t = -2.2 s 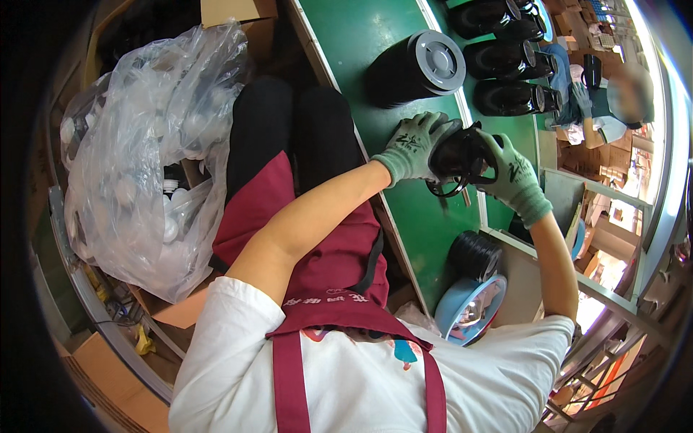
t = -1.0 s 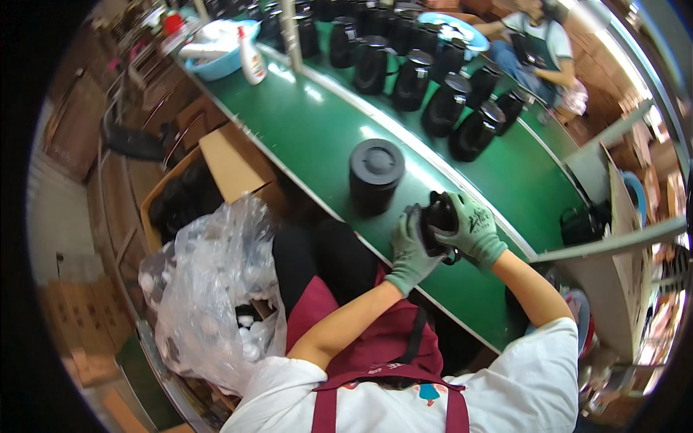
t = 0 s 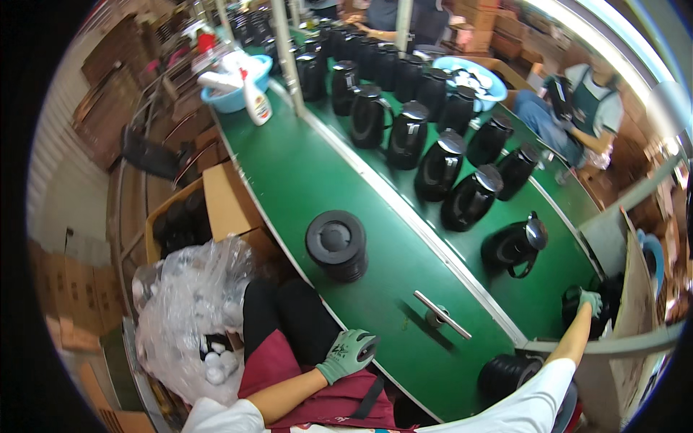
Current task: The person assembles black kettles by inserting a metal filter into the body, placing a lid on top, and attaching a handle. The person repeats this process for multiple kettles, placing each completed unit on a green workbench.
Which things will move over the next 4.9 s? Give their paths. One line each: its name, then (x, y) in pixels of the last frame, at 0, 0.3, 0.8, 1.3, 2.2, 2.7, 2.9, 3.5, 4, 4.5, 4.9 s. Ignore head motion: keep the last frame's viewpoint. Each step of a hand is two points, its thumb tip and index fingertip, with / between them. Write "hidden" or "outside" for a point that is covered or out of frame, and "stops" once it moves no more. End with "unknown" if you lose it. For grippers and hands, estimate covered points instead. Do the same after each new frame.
black kettle: (579, 307) (571, 302) (435, 334) (286, 382) (263, 358) (256, 366) (259, 365) (265, 368) (262, 366) (269, 367) (254, 356)
round black base cap: (335, 237) (335, 237) (335, 237) (335, 237) (322, 251) (288, 356) (294, 354) (324, 358) (313, 357) (331, 353) (304, 338)
left hand: (371, 353)/(374, 339) (374, 352)/(377, 340) (346, 346)/(366, 344) (275, 371)/(292, 349) (228, 358)/(231, 338) (231, 358)/(235, 337) (232, 360)/(237, 341) (233, 360)/(234, 340) (238, 360)/(239, 343) (241, 367)/(238, 345) (210, 347)/(217, 329)
right hand: (579, 287)/(591, 294) (574, 287)/(581, 284) (499, 365)/(507, 345) (332, 390)/(332, 351) (304, 278)/(308, 227) (283, 390)/(285, 323) (287, 383)/(291, 322) (323, 361)/(318, 326) (301, 366)/(301, 320) (311, 332)/(300, 322) (307, 322)/(287, 304)

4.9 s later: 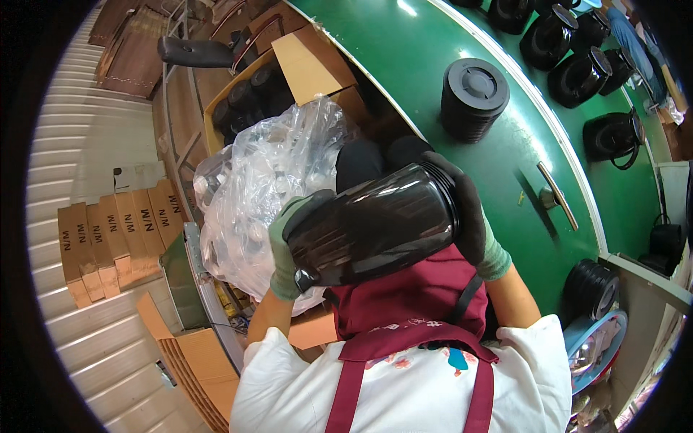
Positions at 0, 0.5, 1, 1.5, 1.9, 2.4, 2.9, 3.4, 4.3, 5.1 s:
black kettle: (374, 227) (363, 238) (374, 245) (398, 245) (423, 265) (400, 256) (394, 250) (428, 242) (396, 230) (382, 241)
round black base cap: (449, 199) (431, 212) (446, 227) (462, 242) (460, 268) (404, 246) (399, 224) (392, 224) (378, 223) (350, 225)
metal T-handle wrench: (554, 197) (554, 197) (554, 197) (554, 197) (554, 197) (554, 197) (554, 197) (554, 197) (554, 197) (377, 194)
left hand: (312, 221)/(320, 198) (314, 237)/(335, 224) (319, 232)/(330, 214) (353, 231)/(390, 223) (401, 241)/(406, 220) (386, 243)/(394, 223) (385, 246)/(388, 223) (387, 274)/(371, 208) (379, 280)/(347, 217) (354, 236)/(320, 199)
right hand: (468, 174)/(427, 157) (441, 220)/(437, 169) (451, 207)/(428, 184) (466, 246)/(478, 174) (504, 238)/(490, 209) (482, 225)/(475, 198) (440, 228)/(451, 175) (460, 247)/(456, 217) (413, 246)/(412, 183) (426, 202)/(411, 171)

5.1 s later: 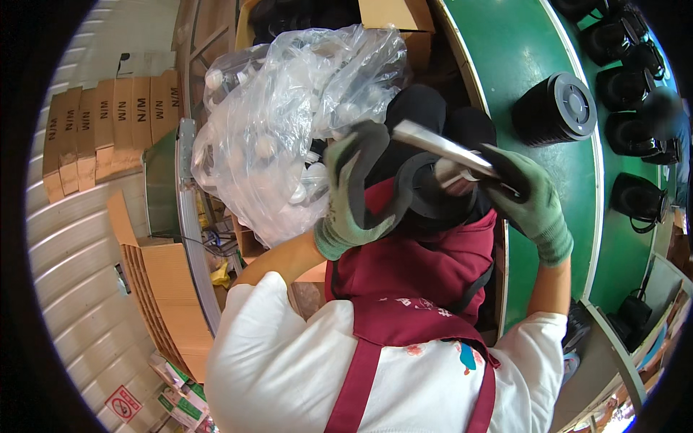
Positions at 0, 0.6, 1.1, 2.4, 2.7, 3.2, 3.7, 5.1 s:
metal T-handle wrench: (450, 158) (437, 166) (421, 169) (447, 141) (451, 152) (465, 156) (447, 166) (451, 164)
left hand: (406, 193)/(393, 138) (423, 167)/(421, 146) (405, 158)/(411, 146) (428, 134)/(431, 115) (440, 136)/(455, 129) (446, 156)/(452, 133) (420, 171)/(434, 148) (430, 118)/(417, 68)
right hand: (493, 188)/(490, 150) (457, 169)/(442, 125) (479, 145)/(454, 159) (504, 106)/(486, 96) (491, 149)/(468, 146) (519, 139)/(504, 117) (495, 158)/(466, 161) (438, 109)/(426, 84)

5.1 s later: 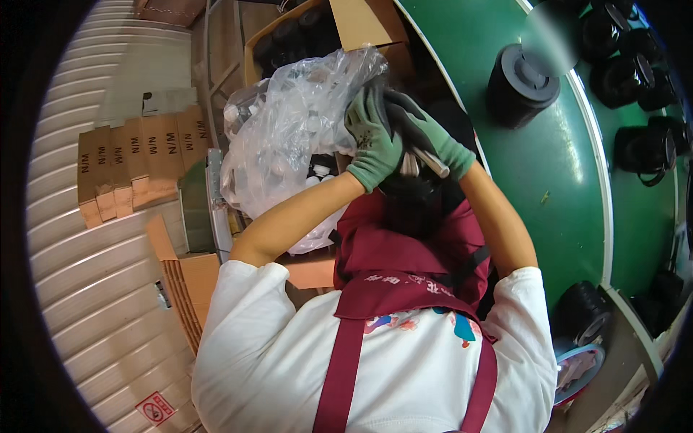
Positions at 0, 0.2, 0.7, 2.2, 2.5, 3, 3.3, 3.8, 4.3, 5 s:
round black base cap: (409, 181) (409, 181) (409, 181) (409, 181) (409, 181) (409, 181) (409, 181) (409, 181) (425, 170) (411, 179)
metal T-handle wrench: (418, 157) (399, 145) (374, 147) (388, 153) (394, 154) (392, 166) (411, 157) (451, 162) (551, 179) (541, 182)
left hand: (397, 121)/(373, 82) (382, 144)/(377, 121) (393, 155)/(391, 161) (363, 171)/(379, 151) (372, 173)/(386, 150) (368, 181)/(385, 155) (408, 162)/(424, 152) (429, 144)/(457, 110) (427, 220)/(424, 159) (426, 212)/(412, 166)
right hand: (396, 112)/(384, 92) (371, 130)/(362, 124) (350, 131)/(344, 123) (412, 107)/(402, 104) (426, 87)/(404, 95) (423, 118)/(433, 154) (413, 207)/(422, 194) (468, 192)/(469, 156) (555, 205)/(568, 189) (488, 164)/(462, 170)

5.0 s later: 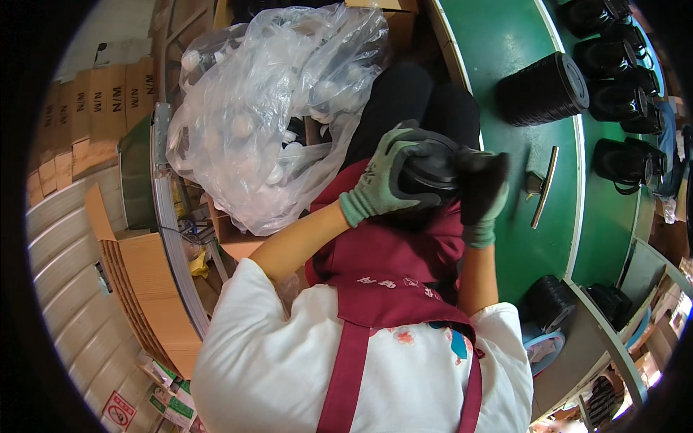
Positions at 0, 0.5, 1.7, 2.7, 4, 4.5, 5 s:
metal T-handle wrench: (541, 186) (541, 186) (449, 157) (438, 149) (379, 140) (377, 132) (377, 141)
left hand: (430, 199)/(427, 147) (419, 204)/(416, 152) (423, 149)/(437, 126) (410, 134)/(421, 120) (390, 122)/(373, 138) (344, 165)/(352, 158) (347, 176)/(336, 166)
right hand: (502, 159)/(475, 160) (490, 140)/(506, 122) (459, 176)/(453, 127) (491, 113)/(469, 102) (331, 108)/(319, 93) (328, 103)/(312, 98) (327, 114)/(324, 110)

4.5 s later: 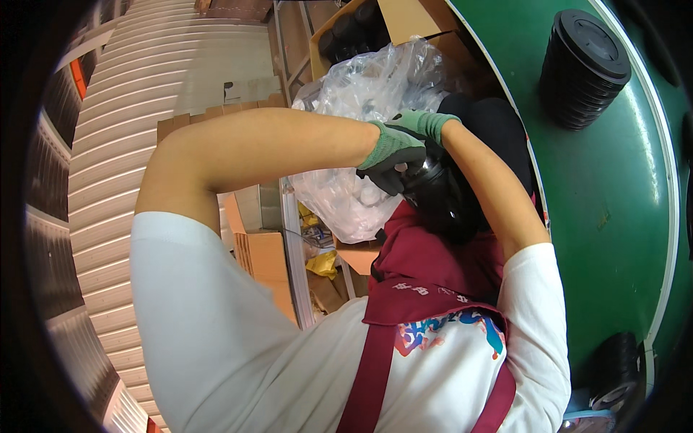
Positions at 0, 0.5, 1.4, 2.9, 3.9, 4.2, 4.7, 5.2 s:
black kettle: (441, 198) (441, 198) (441, 198) (503, 177) (589, 203) (589, 203) (603, 207) (604, 215)
round black base cap: (424, 173) (424, 173) (424, 173) (475, 101) hidden hidden hidden hidden
metal T-handle wrench: (405, 162) (414, 168) (409, 161) (564, 275) stops
black kettle lid: hidden hidden hidden hidden (389, 156) (437, 236) (629, 254) (628, 224)
left hand: (395, 191)/(402, 185) (408, 200)/(402, 191) (405, 175)/(421, 153) (457, 132)/(475, 114) (404, 164)/(385, 145) (439, 262)/(447, 206) (583, 239)/(607, 147) (588, 245)/(616, 161)
right hand: (387, 139)/(380, 135) (390, 148)/(390, 145) (424, 157)/(441, 153) (529, 269)/(559, 214) (556, 266)/(601, 269) (423, 262)/(463, 194) (606, 271)/(661, 232) (610, 258)/(642, 185)

